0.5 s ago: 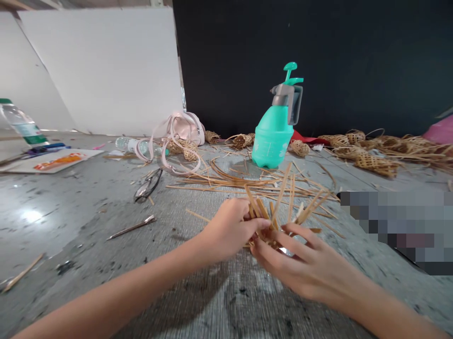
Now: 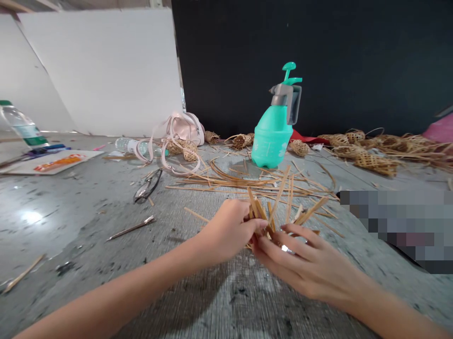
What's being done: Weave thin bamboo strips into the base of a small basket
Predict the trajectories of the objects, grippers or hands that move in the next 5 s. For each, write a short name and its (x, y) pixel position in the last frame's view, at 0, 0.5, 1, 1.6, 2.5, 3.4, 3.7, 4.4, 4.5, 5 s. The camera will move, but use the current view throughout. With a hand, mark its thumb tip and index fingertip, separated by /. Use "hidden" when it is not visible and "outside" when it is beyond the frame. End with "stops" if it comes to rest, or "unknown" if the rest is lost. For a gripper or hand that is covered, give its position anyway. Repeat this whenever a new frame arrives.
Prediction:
left hand: (265, 224)/(259, 236) (265, 227)/(256, 240) (266, 227)/(264, 239) (267, 232)/(272, 240) (278, 236)/(281, 237) (272, 242)/(279, 245) (271, 240)/(279, 244) (267, 243)/(272, 257) (266, 243)/(271, 258) (267, 240)/(269, 251)
right hand: (270, 258)/(253, 249) (273, 250)/(256, 244) (276, 254)/(261, 253) (292, 233)/(281, 243) (294, 226)/(282, 241) (286, 227)/(287, 237) (285, 227)/(287, 238) (284, 230)/(285, 249) (285, 229)/(285, 250) (279, 232)/(280, 249)

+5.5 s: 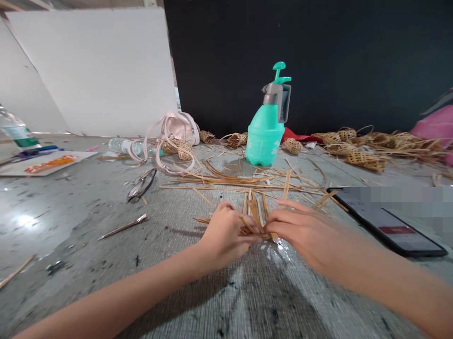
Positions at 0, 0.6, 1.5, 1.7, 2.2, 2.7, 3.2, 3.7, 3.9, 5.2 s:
woven bamboo strip basket base: (260, 227) (259, 226) (257, 226) (258, 227) (256, 226) (264, 226) (261, 226) (256, 212) (257, 213) (257, 218)
left hand: (259, 237)/(262, 245) (260, 238)/(264, 240) (257, 236)/(260, 240) (261, 235)/(261, 240) (267, 238)/(264, 238) (266, 230)/(271, 233) (266, 232)/(268, 242) (255, 216)/(260, 220) (256, 219)/(260, 221) (254, 226)/(256, 226)
right hand: (286, 234)/(269, 244) (277, 222)/(274, 240) (284, 229)/(273, 247) (279, 226)/(271, 243) (270, 221)/(272, 240) (277, 224)/(280, 233) (288, 219)/(274, 227) (262, 224)/(256, 224) (263, 220)/(257, 226) (279, 219)/(279, 221)

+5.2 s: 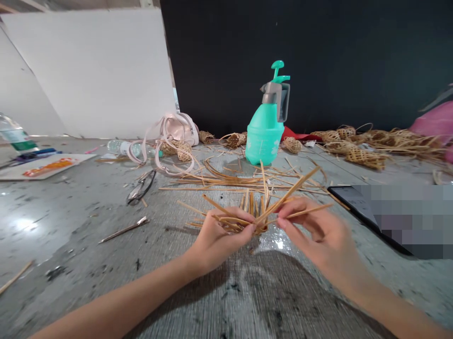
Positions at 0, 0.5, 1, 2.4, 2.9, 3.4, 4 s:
long metal hair clip: (125, 230) (125, 230) (125, 230) (125, 230) (161, 207) (193, 187) (272, 196)
right hand: (281, 220)/(281, 222) (276, 212)/(277, 209) (268, 219)/(269, 213) (260, 228)/(269, 224) unknown

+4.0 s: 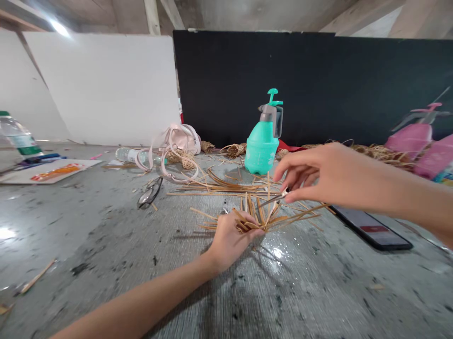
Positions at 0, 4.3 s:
woven bamboo strip basket base: (260, 223) (275, 239)
long metal hair clip: (272, 199) (289, 219)
left hand: (264, 231)/(261, 232) (271, 256)/(276, 261)

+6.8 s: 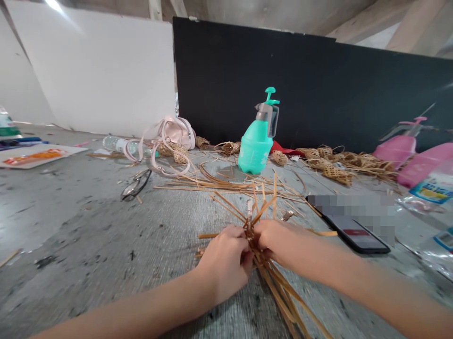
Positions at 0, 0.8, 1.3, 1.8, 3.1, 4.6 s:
long metal hair clip: (285, 218) (283, 224) (286, 227) (284, 225) (280, 228) (276, 222)
left hand: (246, 255)/(250, 267) (247, 264)/(258, 269) (247, 263)/(257, 265) (248, 263)/(257, 266) (252, 263)/(259, 263) (249, 259)/(262, 256)
right hand: (270, 247)/(266, 256) (281, 263)/(269, 270) (287, 264)/(264, 267) (289, 261)/(268, 268) (273, 253)/(272, 264) (271, 242)/(272, 223)

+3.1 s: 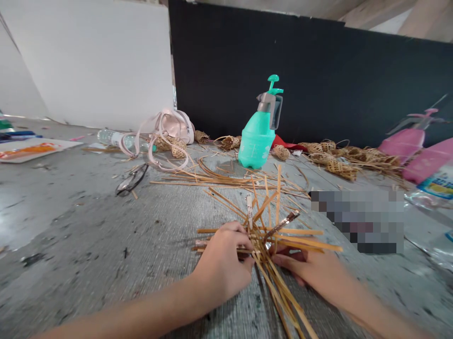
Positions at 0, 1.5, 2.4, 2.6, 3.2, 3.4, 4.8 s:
long metal hair clip: (282, 225) (277, 218) stops
left hand: (251, 262)/(259, 261) (249, 257)/(262, 254) (250, 257)/(261, 253) (250, 258)/(261, 252) (251, 257)/(261, 254) (251, 256)/(265, 252) (253, 258)/(262, 254)
right hand: (275, 251)/(272, 263) (273, 239)/(273, 220) (277, 240)/(281, 228) (277, 240)/(281, 227) (274, 241)/(278, 243) (273, 241)/(273, 240) (273, 259)/(263, 265)

